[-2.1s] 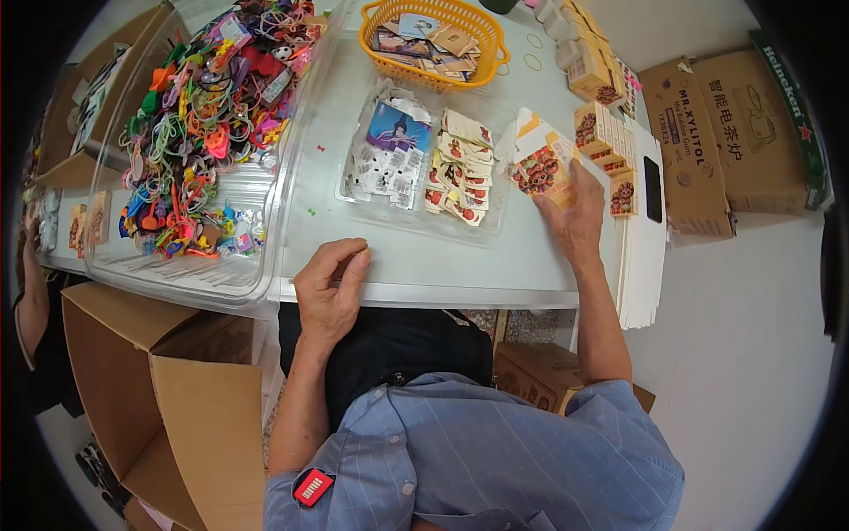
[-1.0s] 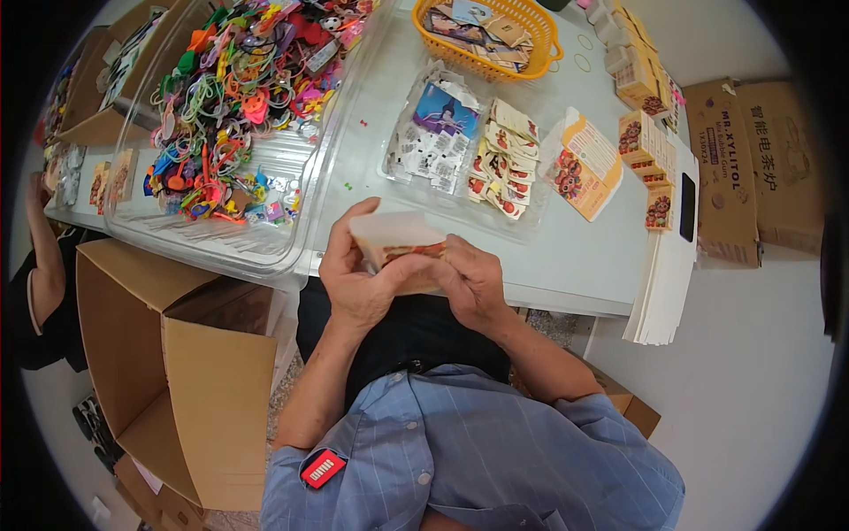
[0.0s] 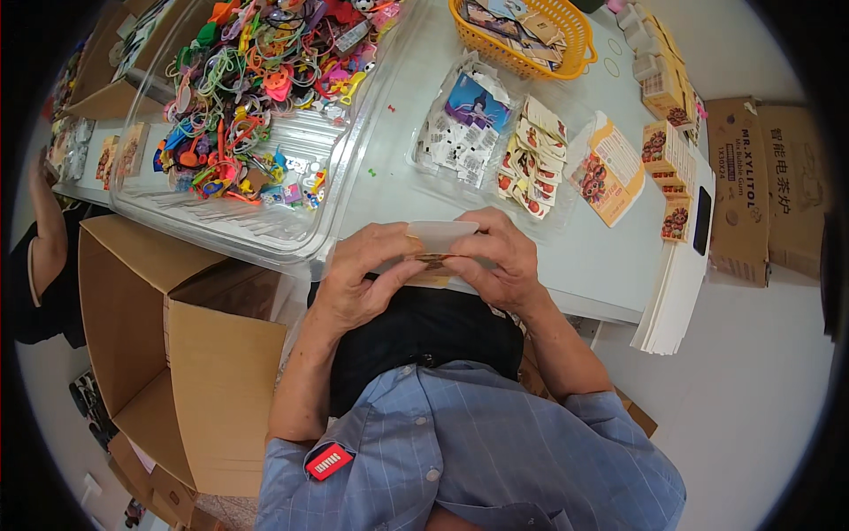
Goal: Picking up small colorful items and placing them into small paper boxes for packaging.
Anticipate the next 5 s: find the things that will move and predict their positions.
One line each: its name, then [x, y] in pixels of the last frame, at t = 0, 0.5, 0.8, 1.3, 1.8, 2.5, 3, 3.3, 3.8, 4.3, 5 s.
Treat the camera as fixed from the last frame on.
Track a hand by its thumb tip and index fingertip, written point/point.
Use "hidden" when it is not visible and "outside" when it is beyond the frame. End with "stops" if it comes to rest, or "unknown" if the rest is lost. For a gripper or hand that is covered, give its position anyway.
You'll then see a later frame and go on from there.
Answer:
small orange printed paper box: [436, 252] [439, 273] [450, 255] [455, 248] [456, 257] [459, 261] [458, 262] [455, 262] [456, 260] [450, 258] [452, 265]
left hand: [415, 265]/[415, 242] [415, 255]/[420, 234] [428, 247]/[437, 225] [433, 253]/[447, 232] [440, 262]/[446, 236] [443, 259]/[455, 243] [443, 259]/[451, 243] [437, 256]/[447, 241] [435, 257]/[449, 231] [432, 258]/[446, 230] [427, 271]/[434, 245]
right hand: [450, 263]/[455, 240] [457, 263]/[453, 248] [468, 255]/[470, 244] [472, 256]/[477, 248] [473, 264]/[475, 241] [478, 261]/[477, 246] [476, 269]/[473, 253] [474, 264]/[471, 253] [472, 258]/[473, 249] [468, 256]/[465, 245] [471, 275]/[470, 257]

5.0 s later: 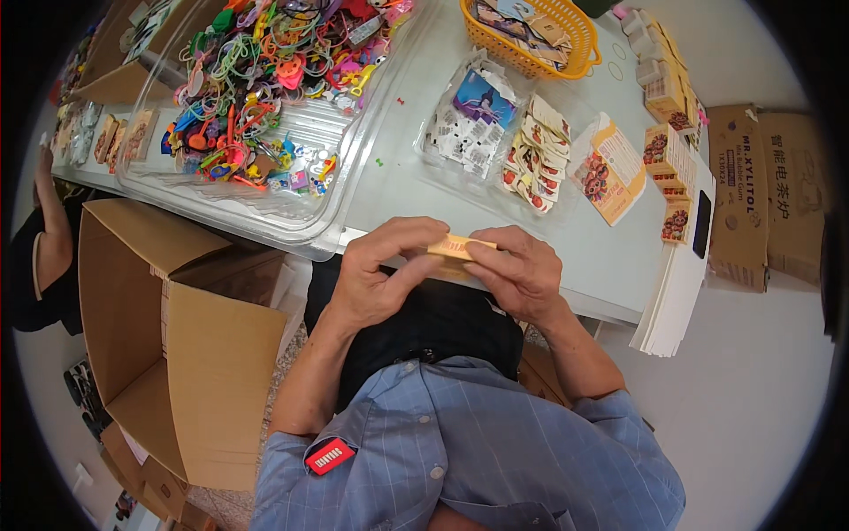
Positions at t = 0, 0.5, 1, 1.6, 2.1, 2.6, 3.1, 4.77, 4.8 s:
small orange printed paper box: [458, 255] [445, 252] [477, 245] [471, 234] [467, 228] [465, 228] [457, 223] [464, 224] [464, 224]
blue and purple picture card: [486, 100] [486, 100] [486, 100] [486, 100] [488, 93] [522, 170] [453, 209] hidden hidden
left hand: [434, 260]/[441, 234] [422, 244]/[417, 195] [440, 262]/[459, 231] [439, 255]/[440, 224] [437, 251]/[437, 212] [438, 248]/[437, 204] [436, 247]/[433, 201] stops
right hand: [476, 266]/[476, 247] [462, 310]/[463, 317] [504, 250]/[503, 225] [513, 232]/[517, 208] [478, 101]/[483, 71] [567, 175]/[577, 134] [509, 206]/[492, 186] [518, 197]/[521, 173] [512, 202]/[514, 177]

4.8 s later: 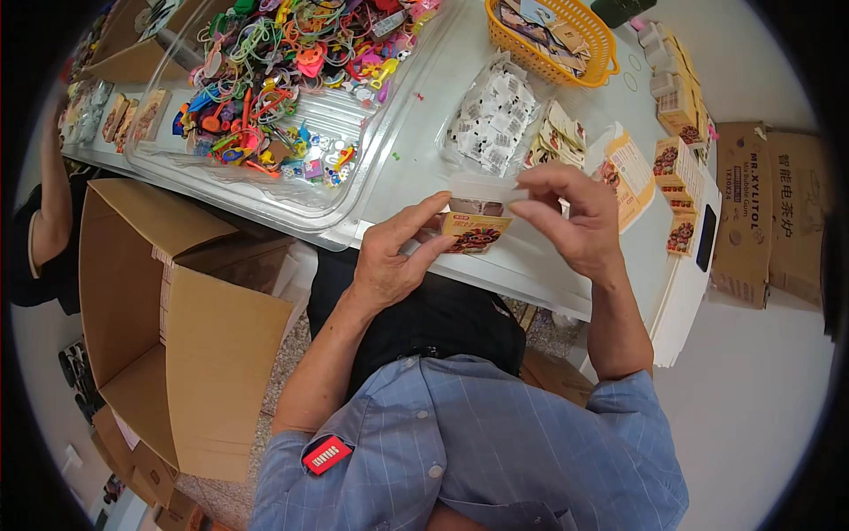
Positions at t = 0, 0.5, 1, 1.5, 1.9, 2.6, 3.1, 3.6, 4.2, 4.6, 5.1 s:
small cream and red sachet: hidden hidden [580, 136] [572, 156] hidden hidden hidden hidden hidden hidden hidden
small clear and white packet: hidden hidden hidden hidden hidden [518, 98] [522, 144] hidden hidden hidden hidden
pink and yellow plastic toy: hidden hidden hidden hidden hidden hidden hidden hidden [383, 57] [412, 19] [513, 89]
left hand: [447, 244]/[447, 195] [447, 245]/[446, 196] [446, 244]/[445, 194] [448, 245]/[448, 197] [447, 246]/[449, 200] [450, 246]/[451, 196] [452, 244]/[452, 196] [455, 249]/[457, 202] [461, 249]/[463, 206] [461, 247]/[462, 204] [454, 238]/[447, 194]
right hand: [525, 204]/[528, 179] [602, 143]/[608, 124] [588, 144]/[586, 137] [583, 166]/[580, 159] [532, 191]/[526, 177] [526, 94]/[538, 99] [545, 144]/[540, 142] [492, 145]/[486, 124] [386, 66]/[388, 56] [407, 63]/[409, 42] [501, 102]/[485, 78]

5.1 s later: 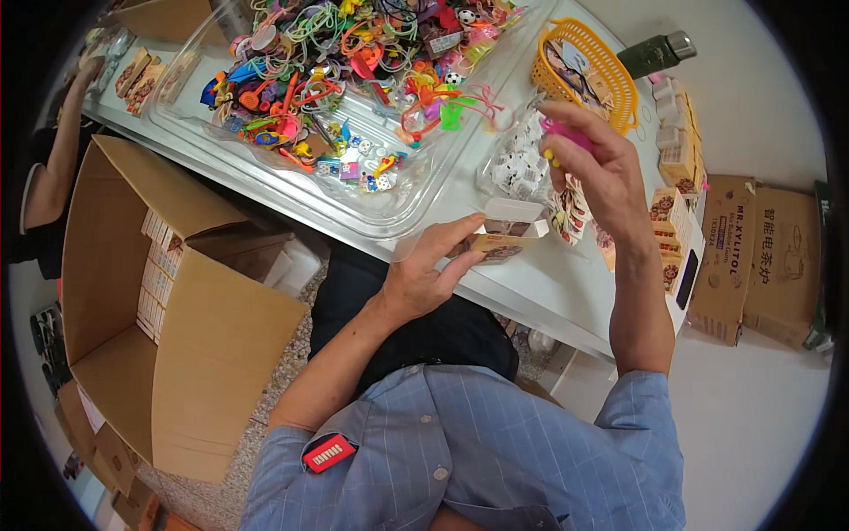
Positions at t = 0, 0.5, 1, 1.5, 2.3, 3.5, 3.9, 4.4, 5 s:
small orange printed paper box: [505, 235] [506, 239] [497, 247] [513, 248] [514, 265] [521, 259] [521, 256] [523, 249] [674, 280]
pink and yellow plastic toy: [565, 138] [560, 173] [512, 226] [506, 244] [496, 268] hidden hidden hidden hidden
left hand: [476, 259]/[480, 219] [476, 260]/[478, 217] [475, 260]/[479, 218] [475, 261]/[485, 227] [473, 260]/[488, 233] [486, 265]/[497, 242] [488, 256]/[501, 241] [489, 256]/[500, 244] [465, 239]/[464, 205]
right hand: [554, 148]/[541, 121] [549, 182]/[540, 163] [519, 234]/[513, 215] [566, 230]/[557, 213] [521, 266]/[513, 252] [520, 265]/[519, 247] [522, 267]/[519, 251] [510, 265]/[517, 248] [679, 272]/[686, 257]

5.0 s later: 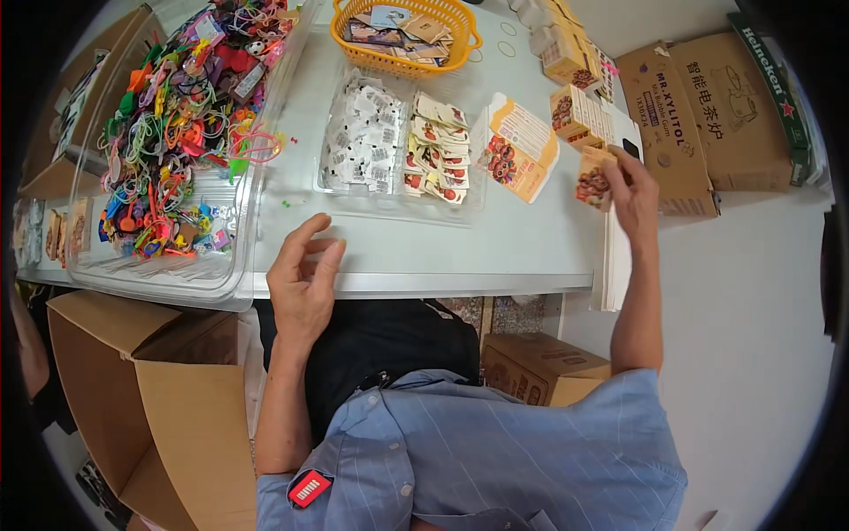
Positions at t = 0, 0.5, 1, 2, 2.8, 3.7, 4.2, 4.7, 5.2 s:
small orange printed paper box: [519, 150] [519, 150] [519, 150] [540, 192] [390, 230] [356, 257] [357, 276] [377, 286] [375, 268]
left hand: [340, 248]/[325, 218] [337, 251]/[328, 231] [338, 251]/[331, 234] [439, 227]/[432, 209] [357, 248]/[353, 224] [383, 276]/[372, 231] [374, 290]/[380, 257] [423, 344]/[405, 271] [383, 275]/[320, 225]
right hand: [607, 167]/[610, 148] [590, 178]/[623, 158] [566, 167]/[604, 137] [561, 190]/[561, 176] [412, 235]/[420, 191] [370, 278]/[373, 220] [389, 278]/[375, 233] [406, 305]/[405, 272] [409, 250]/[399, 242]

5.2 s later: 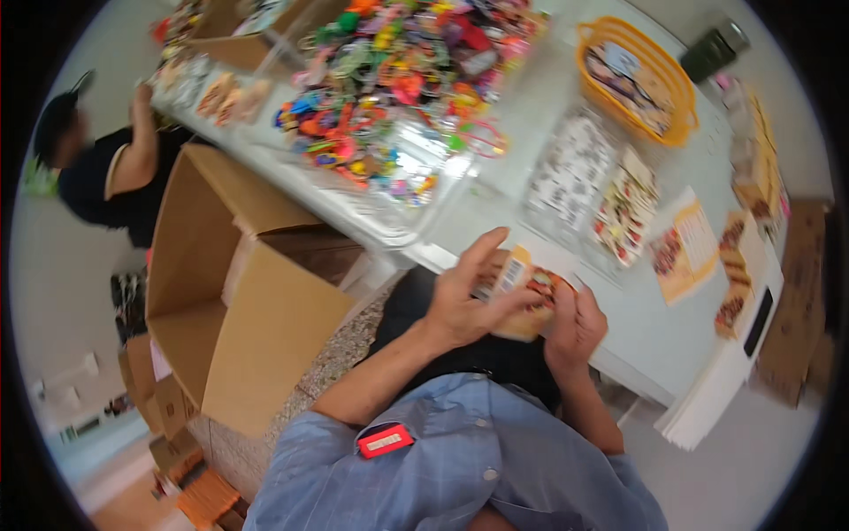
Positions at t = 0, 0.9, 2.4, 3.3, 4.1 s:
small orange printed paper box: [527, 292] [532, 289] [531, 295] [542, 301] [529, 314]
left hand: [527, 300]/[501, 228] [509, 292]/[523, 271] [520, 276]/[529, 266] [527, 290]/[542, 277] [496, 283]/[500, 247]
right hand: [559, 292]/[554, 279] [541, 300]/[555, 287] [552, 287]/[551, 276] [563, 308]/[563, 291] [546, 340]/[547, 337]

